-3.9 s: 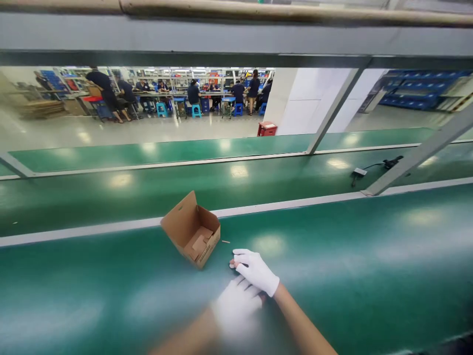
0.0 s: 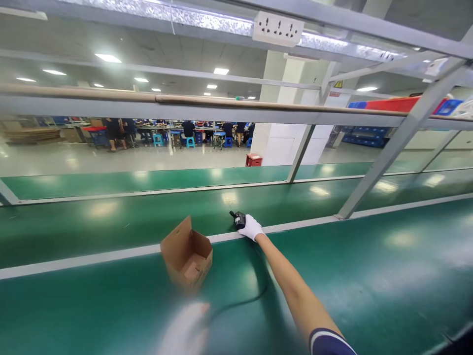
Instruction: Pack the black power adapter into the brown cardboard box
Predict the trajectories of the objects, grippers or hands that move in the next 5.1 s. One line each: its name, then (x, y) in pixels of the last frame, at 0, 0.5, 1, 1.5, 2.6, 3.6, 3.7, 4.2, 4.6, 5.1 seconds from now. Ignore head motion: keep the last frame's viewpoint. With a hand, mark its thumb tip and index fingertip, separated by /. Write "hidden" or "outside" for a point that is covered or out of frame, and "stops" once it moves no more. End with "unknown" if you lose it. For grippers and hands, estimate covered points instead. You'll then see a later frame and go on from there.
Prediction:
brown cardboard box: (187, 255) (187, 255) (187, 255) (187, 255) (188, 253) (194, 266) (193, 266) (186, 266) (186, 266) (188, 258)
black power adapter with cable and pump: (239, 221) (239, 225) (223, 289) outside (171, 263) (206, 288) (207, 291) (197, 294) (197, 294) (220, 324)
left hand: (197, 313)/(199, 296) (211, 248)/(216, 240) unknown
right hand: (239, 232)/(244, 218) (226, 237)/(232, 219) (220, 324)/(218, 262) (283, 344)/(261, 334) (182, 255)/(175, 244) (182, 290)/(184, 287) (179, 291)/(182, 286) outside (279, 276)/(284, 283) outside/(233, 308)

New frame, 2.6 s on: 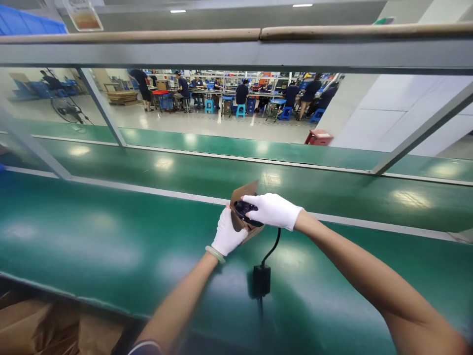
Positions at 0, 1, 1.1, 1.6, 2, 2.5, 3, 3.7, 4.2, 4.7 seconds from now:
brown cardboard box: (246, 212) (251, 223) (250, 223) (251, 220) (251, 220) (247, 215) (248, 217) (253, 218) (256, 217) (256, 209)
black power adapter with cable and pump: (248, 213) (265, 244) (265, 247) (262, 244) (262, 244) (281, 274) (338, 327) (247, 221) (244, 223) (250, 213)
left hand: (245, 228)/(228, 203) (235, 236)/(231, 204) (236, 235)/(231, 203) (235, 240)/(233, 215) (261, 250)/(267, 230) (259, 246)/(258, 227) (255, 242)/(254, 232) (258, 246)/(256, 235) (248, 246)/(251, 243) (245, 228)/(247, 225)
right hand: (250, 211)/(242, 200) (239, 237)/(239, 236) (236, 237)/(237, 235) (294, 312)/(300, 315) (341, 265)/(343, 273) (264, 298)/(280, 269) (353, 320)/(300, 309) (258, 228)/(252, 223) (252, 229)/(249, 226) (263, 234)/(260, 235)

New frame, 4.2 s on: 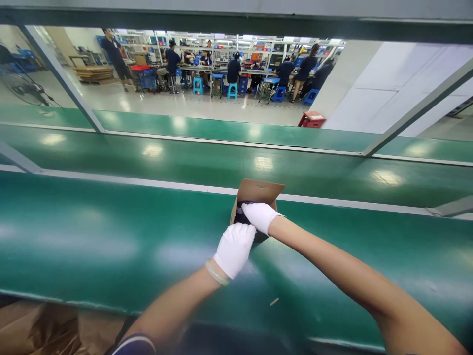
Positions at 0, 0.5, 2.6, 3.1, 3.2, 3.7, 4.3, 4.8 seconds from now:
brown cardboard box: (256, 207) (254, 198) hidden hidden hidden hidden hidden (81, 157)
black power adapter with cable and pump: (244, 215) (251, 205) hidden hidden hidden hidden hidden hidden
left hand: (248, 237)/(251, 233) (244, 218)/(246, 215) unknown
right hand: (250, 218)/(247, 215) (263, 224)/(260, 225) outside outside outside outside outside outside

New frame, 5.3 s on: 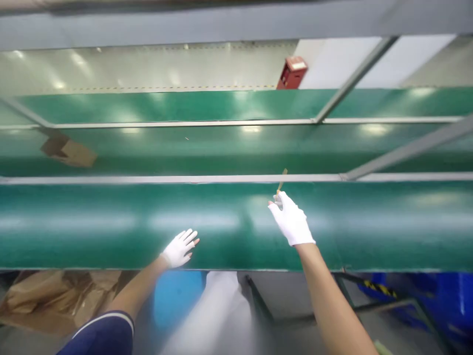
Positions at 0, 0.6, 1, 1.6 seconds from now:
small tan strip: (282, 181) (208, 216) stops
right hand: (268, 209)/(268, 202) (210, 233)/(210, 235) (207, 196)/(208, 189) (230, 198)/(230, 192)

